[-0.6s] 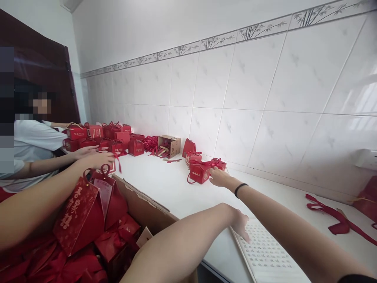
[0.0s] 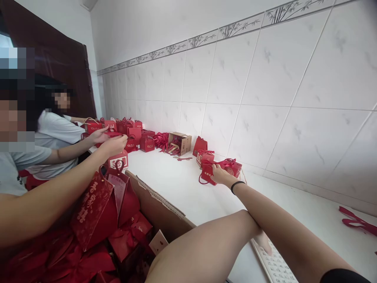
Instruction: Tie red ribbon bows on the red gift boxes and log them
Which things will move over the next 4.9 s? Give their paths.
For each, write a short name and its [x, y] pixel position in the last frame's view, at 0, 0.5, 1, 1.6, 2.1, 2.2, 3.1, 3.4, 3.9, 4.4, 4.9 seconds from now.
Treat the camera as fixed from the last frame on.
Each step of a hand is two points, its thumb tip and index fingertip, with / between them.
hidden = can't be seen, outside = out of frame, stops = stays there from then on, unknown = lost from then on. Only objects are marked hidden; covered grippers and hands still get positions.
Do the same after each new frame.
red gift box with ribbon bow and gold emblem: [208, 173] [208, 177] [235, 185] [254, 208] [279, 236] [277, 235] [289, 227] [289, 230] [291, 229] [285, 222] [287, 222]
right hand: [212, 174]/[212, 169] [219, 178]/[215, 178] [251, 185]/[240, 183] [339, 221]/[326, 227] [317, 260]/[306, 216] [310, 266]/[302, 218] [312, 260]/[313, 215] [317, 264]/[309, 218] [317, 259]/[309, 218] [322, 230]/[315, 234] [322, 230]/[327, 250]

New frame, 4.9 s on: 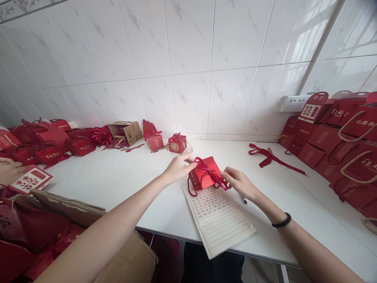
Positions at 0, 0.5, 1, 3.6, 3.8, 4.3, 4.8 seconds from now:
left hand: [196, 163]/[194, 165] [196, 164]/[193, 166] [194, 168]/[191, 168] [197, 170]/[195, 170] [198, 173]/[194, 169] [201, 174]/[196, 159] [203, 173]/[198, 161]
right hand: [219, 171]/[226, 181] [217, 185]/[228, 197] [224, 167]/[231, 181] [216, 175]/[217, 184] [219, 171]/[220, 183] [214, 177]/[216, 185] [215, 179]/[216, 187]

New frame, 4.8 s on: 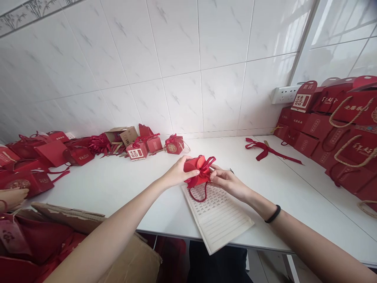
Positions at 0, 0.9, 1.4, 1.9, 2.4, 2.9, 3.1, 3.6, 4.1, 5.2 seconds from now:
right hand: [210, 177]/[212, 184] [202, 185]/[208, 193] [193, 191]/[195, 202] [203, 179]/[205, 191] [207, 175]/[211, 182] [208, 183]/[212, 191] [207, 186]/[213, 194] [202, 205]/[205, 217] [196, 191]/[206, 199] [207, 180]/[209, 185]

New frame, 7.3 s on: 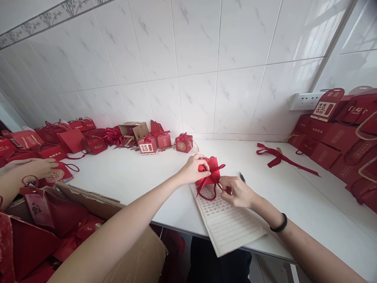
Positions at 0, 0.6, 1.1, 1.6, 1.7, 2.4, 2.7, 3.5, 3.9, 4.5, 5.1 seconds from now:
left hand: [210, 174]/[209, 173] [200, 175]/[208, 170] [197, 161]/[197, 161] [197, 166]/[197, 167] [197, 166]/[197, 167] [199, 171]/[199, 169] [201, 174]/[199, 172] [201, 169]/[199, 166] [203, 171]/[208, 167] [206, 169]/[207, 169] [205, 169]/[207, 168]
right hand: [225, 192]/[231, 193] [213, 158]/[221, 171] [215, 165]/[214, 169] [216, 165]/[218, 167] [217, 165]/[219, 166] [223, 160]/[224, 159] [224, 159]/[224, 160] [219, 163]/[221, 164] [219, 170]/[222, 180] [196, 183]/[203, 190] [202, 183]/[208, 191]

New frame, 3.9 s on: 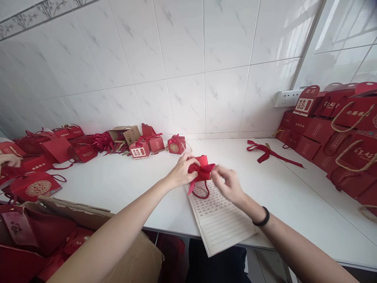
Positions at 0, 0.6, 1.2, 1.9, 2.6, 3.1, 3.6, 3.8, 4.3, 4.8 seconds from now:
left hand: [195, 172]/[200, 168] [199, 170]/[200, 170] [198, 169]/[199, 169] [198, 168]/[199, 168] [197, 169]/[198, 171] [192, 167]/[188, 164] [189, 160]/[189, 161] [190, 163]/[189, 164] [192, 167]/[192, 167] [196, 162]/[196, 165]
right hand: [210, 170]/[213, 180] [189, 184]/[196, 191] [195, 184]/[201, 191] [210, 179]/[218, 183] [210, 192]/[219, 191] [206, 165]/[209, 173] [208, 161]/[207, 167] [208, 162]/[207, 168] [209, 163]/[211, 167] [209, 164]/[210, 167]

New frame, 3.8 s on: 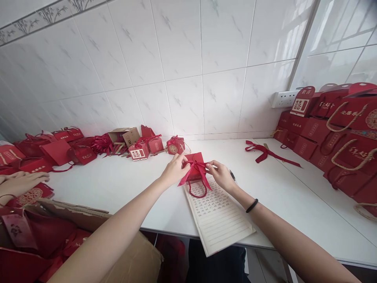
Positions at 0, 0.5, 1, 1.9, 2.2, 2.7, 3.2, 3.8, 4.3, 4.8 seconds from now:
left hand: [188, 164]/[187, 165] [190, 168]/[190, 168] [194, 163]/[194, 166] [193, 163]/[193, 164] [196, 162]/[189, 167] [192, 165]/[189, 169] [191, 166]/[187, 169] [192, 169]/[187, 170] [190, 172]/[186, 172] [197, 169]/[197, 169]
right hand: [205, 163]/[205, 169] [207, 164]/[209, 168] [207, 165]/[209, 168] [207, 163]/[208, 170] [209, 163]/[207, 167] [208, 162]/[209, 169] [210, 161]/[209, 167] [211, 161]/[209, 168] [194, 181]/[191, 183] [195, 184]/[190, 183]

